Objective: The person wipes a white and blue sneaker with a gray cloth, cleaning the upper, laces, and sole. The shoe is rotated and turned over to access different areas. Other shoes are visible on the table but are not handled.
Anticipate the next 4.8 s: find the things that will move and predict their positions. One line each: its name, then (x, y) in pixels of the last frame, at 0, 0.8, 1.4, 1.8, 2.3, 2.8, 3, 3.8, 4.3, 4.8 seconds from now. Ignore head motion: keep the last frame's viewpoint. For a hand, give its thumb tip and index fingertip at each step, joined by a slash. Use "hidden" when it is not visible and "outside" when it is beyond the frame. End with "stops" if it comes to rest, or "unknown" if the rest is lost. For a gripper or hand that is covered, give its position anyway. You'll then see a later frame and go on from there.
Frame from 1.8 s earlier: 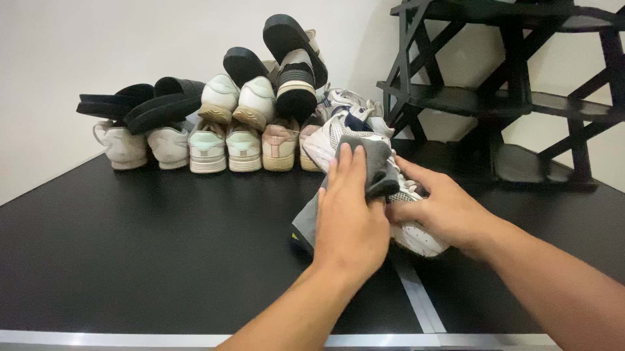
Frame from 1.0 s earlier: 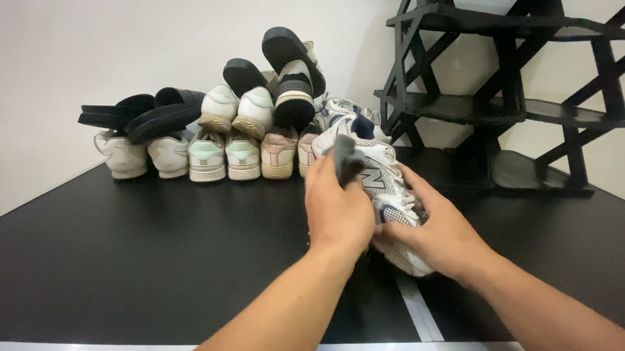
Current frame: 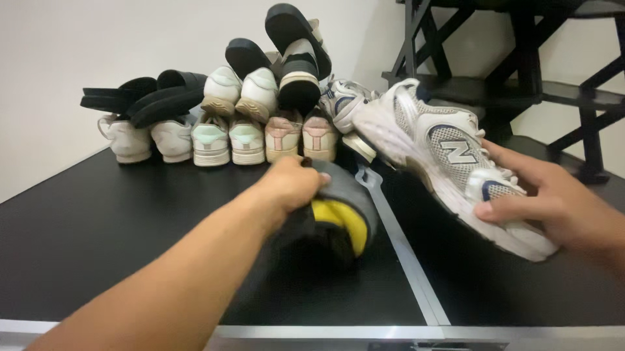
white and blue sneaker: (451, 171) (431, 201) (425, 169) (464, 144) (461, 136) (435, 133) (435, 130) (431, 137) stops
gray cloth: (332, 214) (304, 194) stops
left hand: (327, 172)/(323, 175) (351, 194)/(366, 145) (444, 183)/(395, 146) (505, 160)/(439, 124) (485, 152)/(450, 120) (455, 140)/(431, 117) (454, 137)/(426, 109) (445, 162)/(418, 142) (443, 156)/(425, 143) (367, 172)/(343, 143)
right hand: (470, 209)/(488, 150) (516, 246)/(462, 182) (485, 201)/(496, 162) (464, 189)/(464, 173) (466, 165)/(456, 146) (445, 156)/(440, 141) (442, 154)/(437, 155) (454, 173)/(463, 151) (470, 178)/(472, 157) (392, 192)/(390, 172)

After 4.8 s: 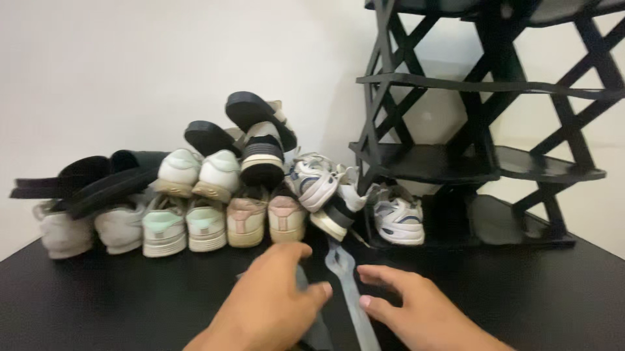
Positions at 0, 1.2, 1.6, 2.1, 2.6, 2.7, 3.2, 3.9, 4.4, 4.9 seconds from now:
white and blue sneaker: (313, 179) (304, 178) (314, 170) (339, 210) (346, 283) (343, 290) (339, 279) (354, 301) (388, 298) (382, 295)
gray cloth: (311, 317) (311, 317) (311, 317) (271, 293) (269, 287) (267, 283) (288, 272) (299, 266) (326, 253) (317, 249)
left hand: (328, 289)/(304, 246) (297, 319)/(298, 307) (294, 322)/(294, 307) (298, 338)/(278, 283) (267, 293)/(265, 287) (255, 282)/(261, 282) (268, 266)/(283, 266) (331, 296)/(275, 273) (366, 308)/(302, 248) (350, 300)/(286, 246)
right hand: (360, 301)/(358, 269) (294, 205)/(299, 157) (306, 192)/(326, 148) (341, 248)/(371, 193) (353, 344)/(383, 270) (346, 348)/(379, 273) (333, 341)/(362, 269) outside/(355, 295) outside/(394, 290) outside/(395, 292)

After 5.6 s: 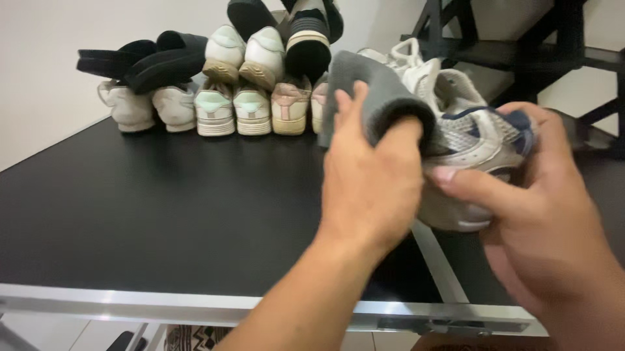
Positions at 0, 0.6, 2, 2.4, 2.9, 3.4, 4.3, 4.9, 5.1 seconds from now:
white and blue sneaker: (449, 137) (451, 137) (455, 150) (436, 171) (425, 180) (460, 116) (447, 107) (476, 124) (467, 132)
gray cloth: (376, 98) (381, 105) (380, 110) (348, 94) (342, 82) (425, 126) (432, 148) (461, 157) (451, 157)
left hand: (411, 107)/(359, 81) (413, 115)/(360, 90) (408, 118)/(355, 91) (370, 97)/(345, 100) (351, 81)/(330, 90) (453, 127)/(396, 104) (477, 160)/(399, 116) (530, 182)/(440, 112) (499, 172)/(399, 116)
right hand: (449, 173)/(483, 118) (451, 170)/(486, 115) (451, 199)/(482, 141) (432, 230)/(463, 164) (425, 249)/(455, 179) (449, 187)/(480, 130) (518, 129)/(473, 140) (507, 163)/(487, 142) (511, 151)/(455, 155)

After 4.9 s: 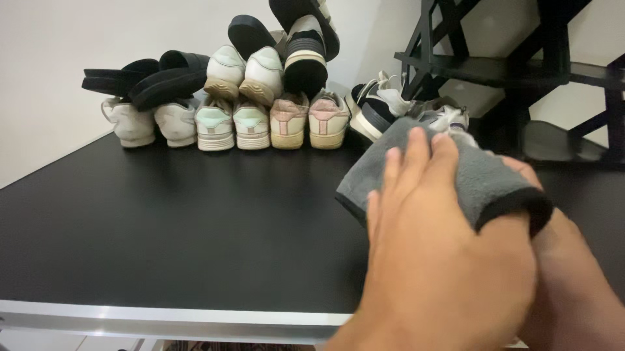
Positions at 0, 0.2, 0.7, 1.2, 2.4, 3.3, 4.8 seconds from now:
white and blue sneaker: (464, 144) (455, 152) (469, 152) (446, 163) (437, 195) (436, 230) (426, 228)
gray cloth: (449, 177) (441, 177) (449, 193) (423, 194) (362, 184) (373, 175) (382, 167)
left hand: (513, 202)/(428, 135) (485, 192)/(391, 137) (491, 229)/(407, 153) (473, 231)/(394, 164) (388, 200)/(352, 158) (405, 193)/(358, 155) (392, 194)/(371, 144)
right hand: (495, 182)/(475, 161) (497, 171)/(446, 174) (489, 164)/(464, 168) (470, 163)/(445, 171) (492, 236)/(467, 163) (425, 315)/(445, 225) (420, 297)/(422, 219)

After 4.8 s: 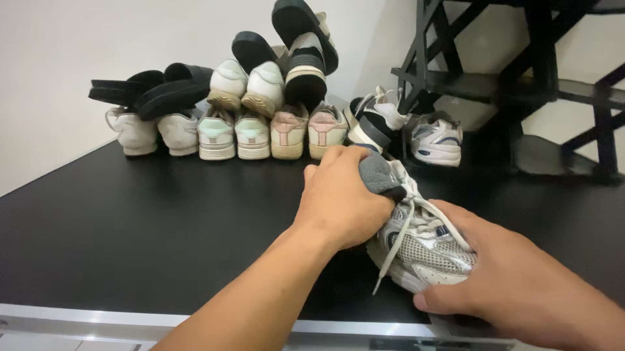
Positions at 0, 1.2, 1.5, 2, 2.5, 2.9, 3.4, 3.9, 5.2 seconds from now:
white and blue sneaker: (420, 234) (413, 217) (430, 216) (433, 217) (437, 212) (427, 198) (417, 202) (426, 220) (411, 204)
gray cloth: (379, 175) (340, 189) (342, 185) (370, 186) (418, 193) (439, 226) (415, 216) (388, 183) (391, 204)
left hand: (387, 201)/(368, 153) (350, 184)/(336, 176) (352, 183)/(340, 173) (384, 192)/(355, 165) (424, 221)/(407, 184) (437, 263)/(418, 216) (419, 251)/(404, 208) (394, 216)/(378, 187) (399, 232)/(373, 189)
right hand: (414, 300)/(417, 226) (419, 213)/(442, 218) (459, 198)/(474, 212) (446, 199)/(452, 186) (457, 232)/(460, 219) (432, 276)/(452, 206) (428, 278)/(442, 209) (418, 294)/(441, 219) (395, 266)/(416, 204)

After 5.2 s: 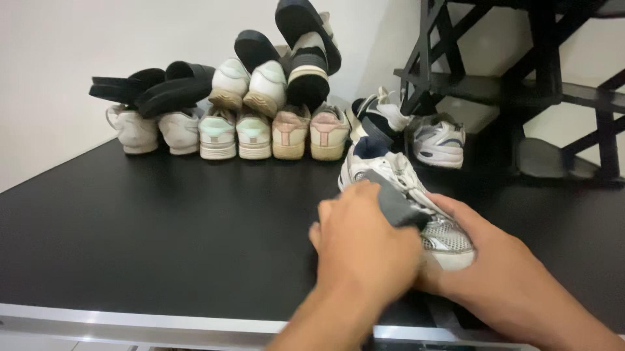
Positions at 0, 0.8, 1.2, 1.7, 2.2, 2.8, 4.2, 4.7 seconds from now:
white and blue sneaker: (415, 203) (411, 203) (416, 204) (406, 195) (421, 191) (424, 195) (415, 195) (403, 191)
gray cloth: (395, 203) (391, 199) (394, 193) (418, 214) (411, 198) (416, 204) (384, 185) (359, 183)
left hand: (404, 232)/(377, 188) (401, 227)/(370, 183) (401, 223)/(375, 184) (425, 241)/(413, 218) (422, 219)/(408, 206) (423, 220)/(413, 218) (399, 193)/(385, 180) (359, 206)/(351, 164)
right hand: (399, 266)/(420, 203) (400, 267)/(426, 206) (401, 277)/(432, 203) (411, 270)/(429, 200) (421, 259)/(436, 195) (429, 268)/(437, 199) (412, 259)/(422, 191) (406, 253)/(420, 183)

